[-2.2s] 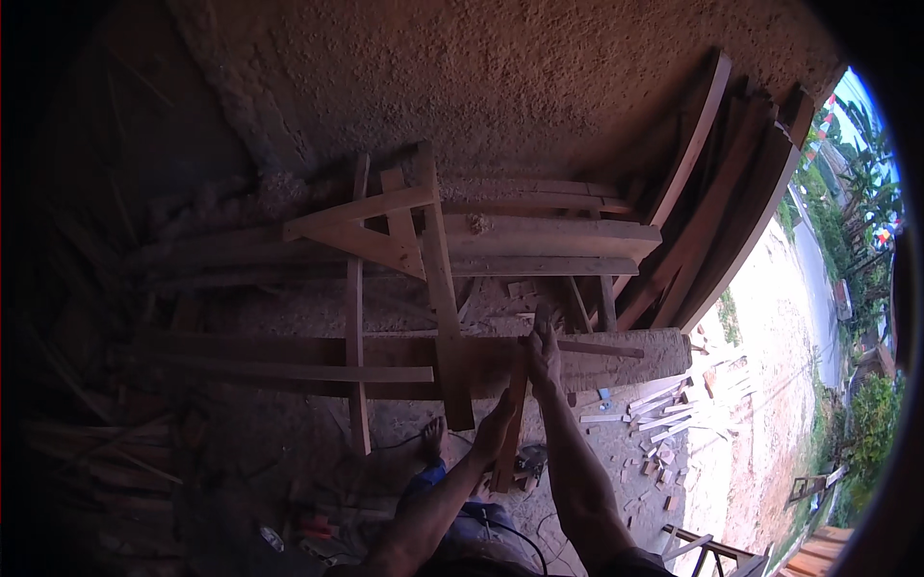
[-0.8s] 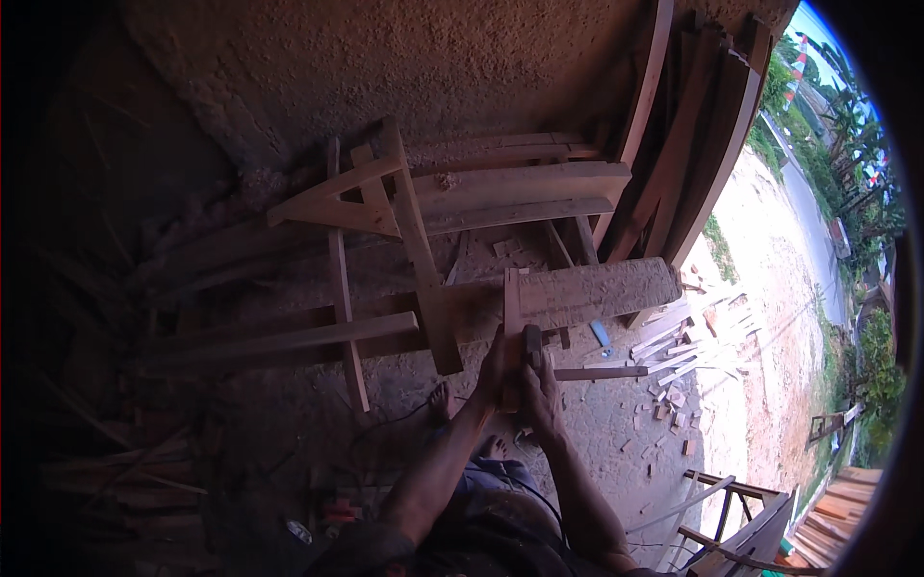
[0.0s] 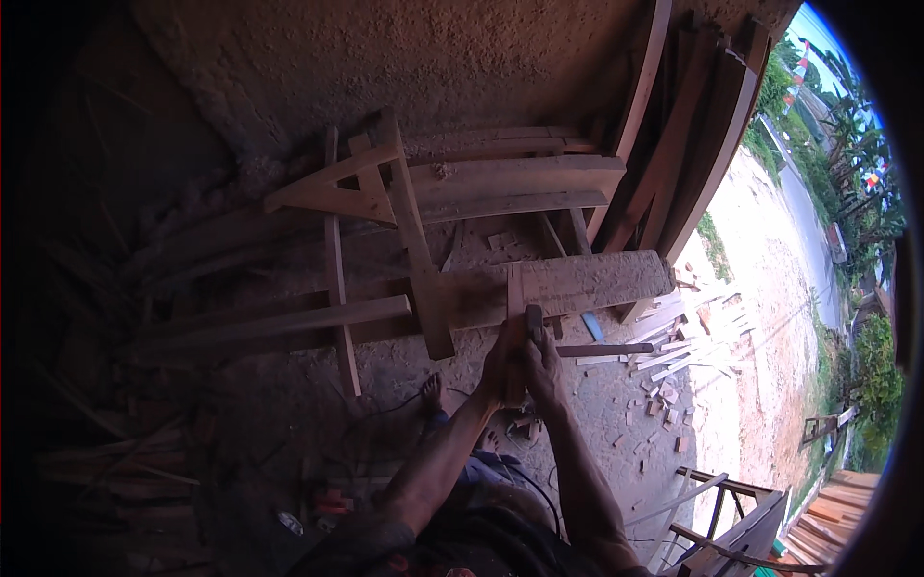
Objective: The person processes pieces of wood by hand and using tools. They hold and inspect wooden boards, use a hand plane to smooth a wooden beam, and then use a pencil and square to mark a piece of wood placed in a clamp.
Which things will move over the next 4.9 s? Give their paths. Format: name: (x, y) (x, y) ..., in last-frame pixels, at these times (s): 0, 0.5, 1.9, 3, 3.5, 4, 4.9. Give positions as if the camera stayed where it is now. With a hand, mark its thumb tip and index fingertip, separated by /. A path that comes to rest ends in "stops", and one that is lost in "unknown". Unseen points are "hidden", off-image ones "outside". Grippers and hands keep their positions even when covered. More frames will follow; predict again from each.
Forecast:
short wooden board: (515, 335) (516, 317) (507, 363) (503, 366) (488, 355) (458, 362) (589, 447)
wooden hand plane with crossbar: (536, 340) (535, 406) (531, 302) (530, 313) (572, 280) (569, 287) hidden
left hand: (500, 316)/(531, 317) (500, 312)/(516, 309) (514, 361)/(503, 332) (513, 356)/(504, 339) (505, 369)/(491, 331) (470, 379)/(467, 358) (590, 443)/(588, 443)
right hand: (529, 348)/(529, 335) (530, 395)/(529, 380) (525, 298)/(525, 289) (519, 304)/(525, 294) (556, 280)/(573, 270) (557, 291)/(592, 278) (592, 453)/(587, 445)

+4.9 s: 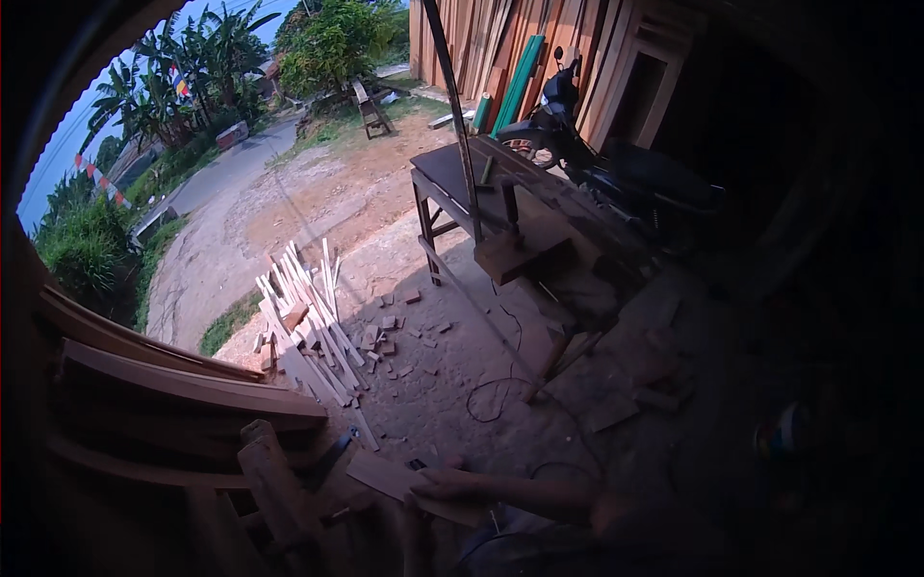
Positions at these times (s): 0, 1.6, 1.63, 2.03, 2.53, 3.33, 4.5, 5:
short wooden board: (414, 488) (570, 442) (575, 442) (590, 455) (632, 464) (633, 462) (657, 459) (680, 445)
left hand: (407, 497)/(413, 485) (567, 455)/(572, 436) (572, 456)/(577, 437) (587, 469)/(590, 453) (632, 474)/(631, 459) (633, 473)/(633, 459) (664, 468)/(656, 462) (702, 430)/(695, 434)
right hand: (416, 491)/(417, 481) (636, 550)/(622, 558) (639, 546)/(626, 554) (636, 535)/(624, 545) (638, 533)/(624, 544) (637, 540)/(629, 545) (614, 539)/(615, 541) (691, 453)/(706, 429)

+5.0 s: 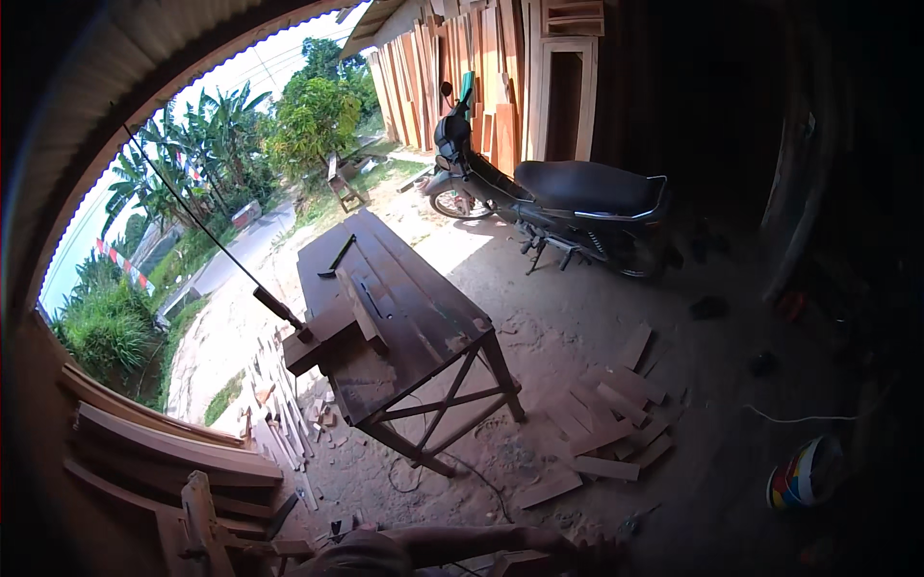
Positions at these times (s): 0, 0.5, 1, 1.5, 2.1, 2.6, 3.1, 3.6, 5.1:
short wooden board: (541, 558) (603, 467) (455, 430) (386, 410) (359, 396) (385, 372) (385, 383) (393, 383) (410, 366)
left hand: (577, 544)/(583, 541) (609, 507)/(606, 472) (497, 428)/(468, 422) (393, 401)/(389, 402) (390, 369)/(360, 406) (390, 338)/(378, 385) (407, 349)/(391, 381) (408, 356)/(396, 373) (406, 335)/(393, 384)
right hand: (576, 564)/(594, 539) (602, 500)/(609, 456) (589, 459)/(578, 426) (663, 441)/(665, 439) (628, 349)/(631, 352) (563, 257)/(565, 260) (484, 259)/(484, 264) (408, 251)/(403, 257) (335, 252)/(328, 261)

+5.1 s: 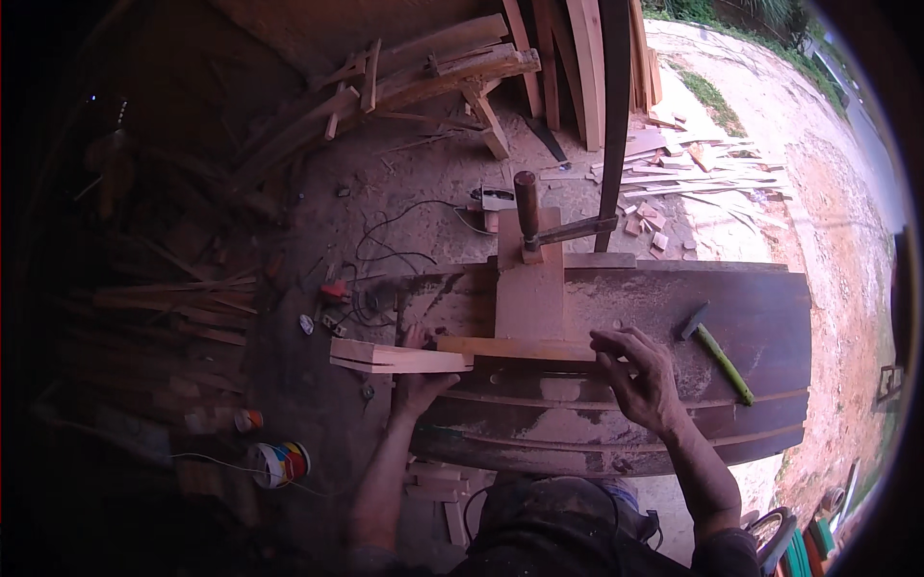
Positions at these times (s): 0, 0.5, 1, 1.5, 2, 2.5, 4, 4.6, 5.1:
short wooden board: (400, 358) (359, 381) (345, 404) (336, 416) (341, 436) (338, 440) (369, 386) (375, 386) (353, 402)
green carpenter pencil: (449, 431) (449, 431) (449, 431) (449, 431) (449, 431) (401, 413) (419, 436) (422, 431) hidden
left hand: (458, 378)/(418, 331) (379, 394)/(353, 372) (357, 412)/(344, 398) (343, 423)/(341, 406) (344, 440)/(338, 429) (340, 446)/(336, 435) (384, 399)/(368, 380) (392, 399)/(369, 377) (382, 434)/(359, 383)
right hand: (594, 365)/(586, 340) (452, 449)/(433, 431) (452, 430)/(453, 409) (452, 430)/(450, 414) (489, 422)/(451, 423) (418, 419)/(411, 401) (444, 422)/(430, 413) (451, 424)/(439, 412) (354, 409)/(338, 392)

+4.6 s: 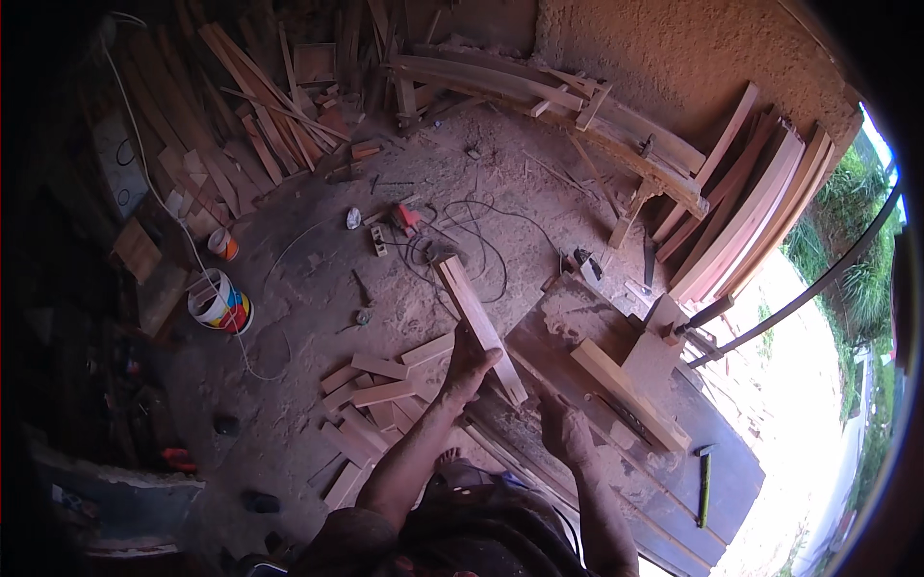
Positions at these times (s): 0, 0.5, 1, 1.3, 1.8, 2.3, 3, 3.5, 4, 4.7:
short wooden board: (482, 330) (497, 332) (501, 332) (508, 331) (512, 333) (557, 338) (575, 347) (565, 349) (569, 357) (573, 361)
green carpenter pencil: (534, 400) hidden hidden hidden hidden hidden (573, 450) (578, 458) stops
left hand: (496, 353)/(476, 318) (516, 379)/(504, 320) (514, 384)/(504, 315) (522, 380)/(507, 320) (524, 376)/(509, 329) (582, 377)/(559, 330) (588, 394)/(586, 352) (573, 392)/(588, 354) stops
right hand: (545, 409)/(540, 393) (520, 341)/(518, 316) (524, 349)/(522, 313) (532, 345)/(531, 311) (572, 374)/(573, 356) (559, 463)/(559, 441) (586, 479)/(587, 454) (720, 332)/(730, 318) (712, 360)/(727, 345) (658, 450)/(668, 432)

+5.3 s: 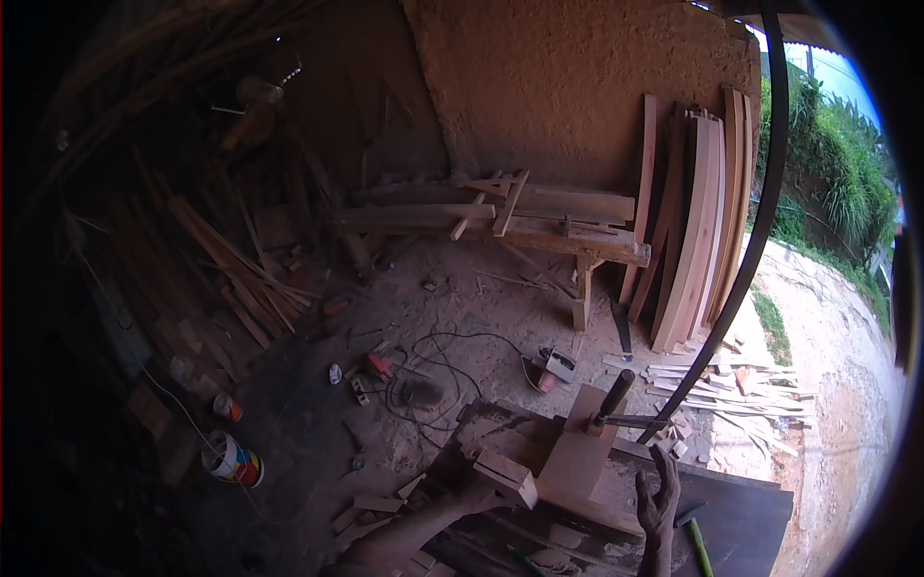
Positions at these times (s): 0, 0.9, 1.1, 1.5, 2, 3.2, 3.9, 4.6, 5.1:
short wooden board: (507, 479) (531, 467) (527, 471) (526, 471) (494, 480) (479, 483) (468, 493) (473, 494) (466, 502)
hammer with green handle: (699, 545) (699, 545) (699, 545) (699, 545) (699, 545) (699, 545) (659, 393) (654, 361) (670, 366)
left hand: (518, 507)/(514, 476) (517, 504)/(515, 457) (514, 504)/(511, 456) (516, 506)/(513, 458) (514, 507)/(511, 472) (507, 504)/(505, 469) (502, 498)/(503, 467) (503, 499)/(503, 466) (495, 498)/(495, 471)
right hand: (636, 476)/(656, 446) (633, 350)/(626, 342) (623, 357)/(613, 340) (627, 357)/(621, 340) (624, 415)/(648, 382) (669, 521)/(680, 512) (677, 406)/(677, 403) (656, 373)/(656, 374) (672, 381)/(671, 386)

